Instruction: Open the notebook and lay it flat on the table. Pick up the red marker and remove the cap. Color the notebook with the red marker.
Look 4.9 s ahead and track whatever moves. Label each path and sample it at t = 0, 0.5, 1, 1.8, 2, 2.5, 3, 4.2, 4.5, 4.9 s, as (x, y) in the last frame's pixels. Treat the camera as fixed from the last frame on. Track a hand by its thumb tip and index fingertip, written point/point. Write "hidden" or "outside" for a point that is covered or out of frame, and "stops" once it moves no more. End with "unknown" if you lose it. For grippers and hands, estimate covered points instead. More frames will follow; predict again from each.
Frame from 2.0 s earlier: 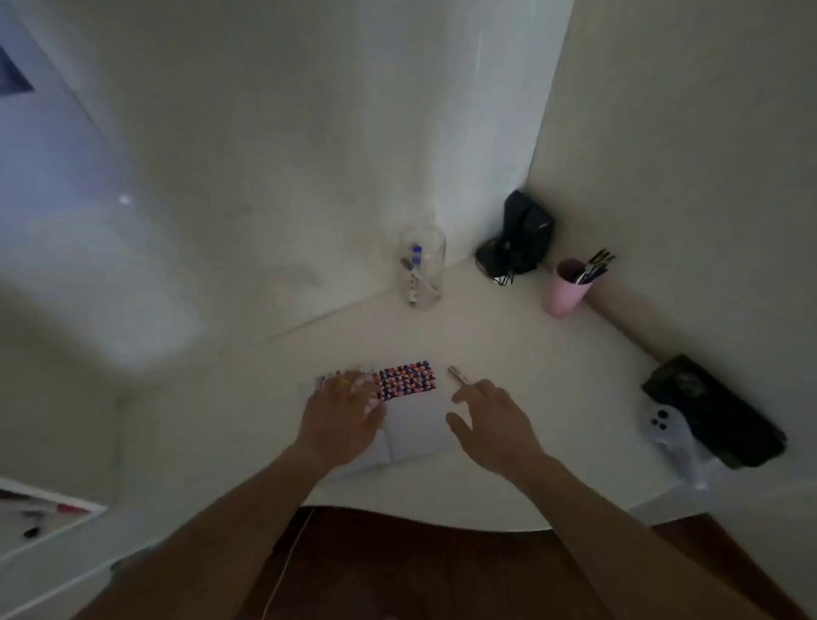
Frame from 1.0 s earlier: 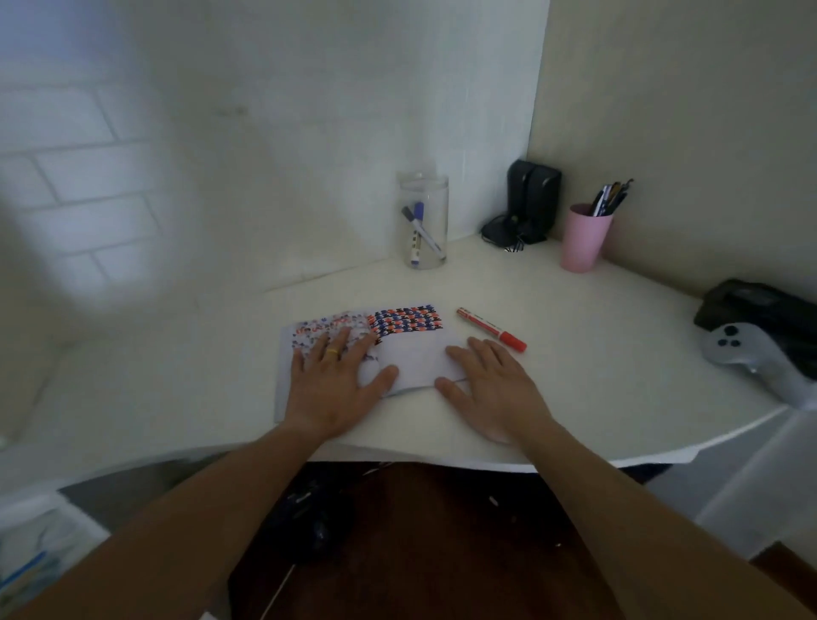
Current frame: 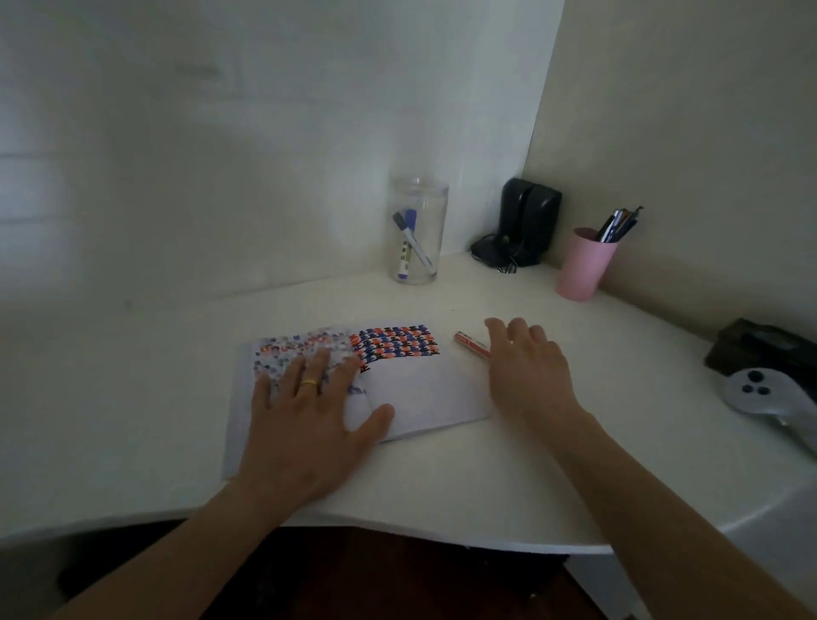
red marker: (480, 348) (391, 304) (406, 314) (414, 312) (411, 314) (425, 302) (434, 313) (427, 341) stops
red marker cap: (466, 359) (406, 341) (394, 349) (370, 320) (374, 320) (360, 312) (348, 330) (349, 349) stops
left hand: (387, 407)/(352, 352) (378, 399)/(358, 348) (356, 288)/(348, 309) (378, 315)/(360, 334) (372, 309)/(375, 334) (356, 308)/(352, 326) (354, 337)/(357, 328) (355, 352)/(365, 344) stops
right hand: (507, 361)/(496, 326) (392, 310)/(390, 292) (393, 310)/(388, 317) (391, 300)/(384, 320) (389, 300)/(380, 321) (402, 285)/(396, 304) (404, 308)/(399, 318) (387, 350)/(390, 349) stops

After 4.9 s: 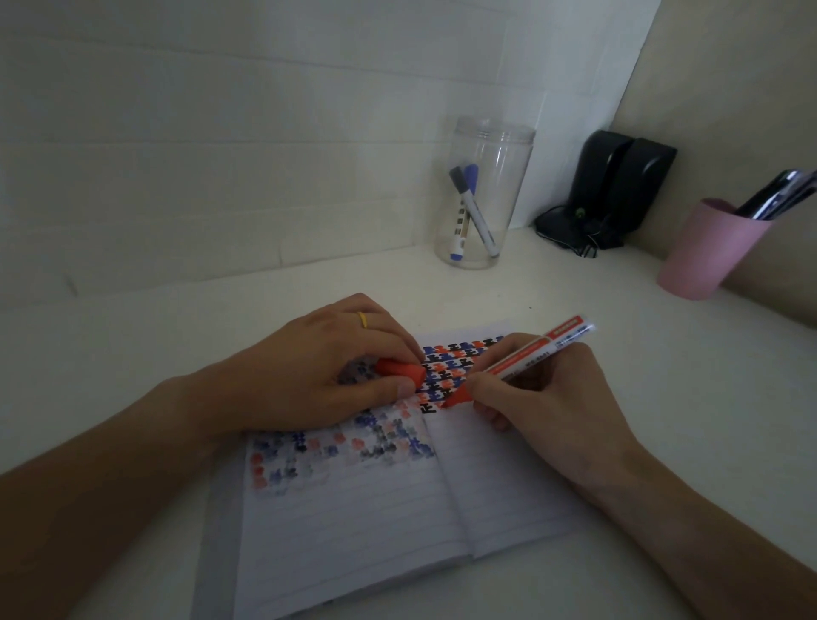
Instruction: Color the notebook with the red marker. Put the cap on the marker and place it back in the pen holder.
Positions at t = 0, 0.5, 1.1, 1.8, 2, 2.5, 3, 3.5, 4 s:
red marker: (517, 363) (518, 363) (528, 355) (520, 323) (527, 330) (504, 331) (484, 341) (485, 348) (480, 356)
red marker cap: (400, 372) (400, 372) (401, 372) (389, 320) (384, 304) (395, 313) (410, 332) (415, 336) (486, 291)
left hand: (416, 381)/(425, 366) (416, 383)/(425, 368) (417, 381)/(426, 368) (399, 322)/(408, 313) (383, 309)/(404, 287) (391, 322)/(406, 289) (412, 336)/(419, 312) (418, 335)/(424, 327) (372, 276)/(372, 250)
right hand: (471, 381)/(471, 379) (466, 379)/(470, 377) (477, 372)/(478, 375) (502, 317)/(492, 306) (521, 324)/(514, 317) (513, 326)/(496, 321) (502, 341)/(481, 329) (499, 349)/(482, 339) (489, 349)/(486, 275)

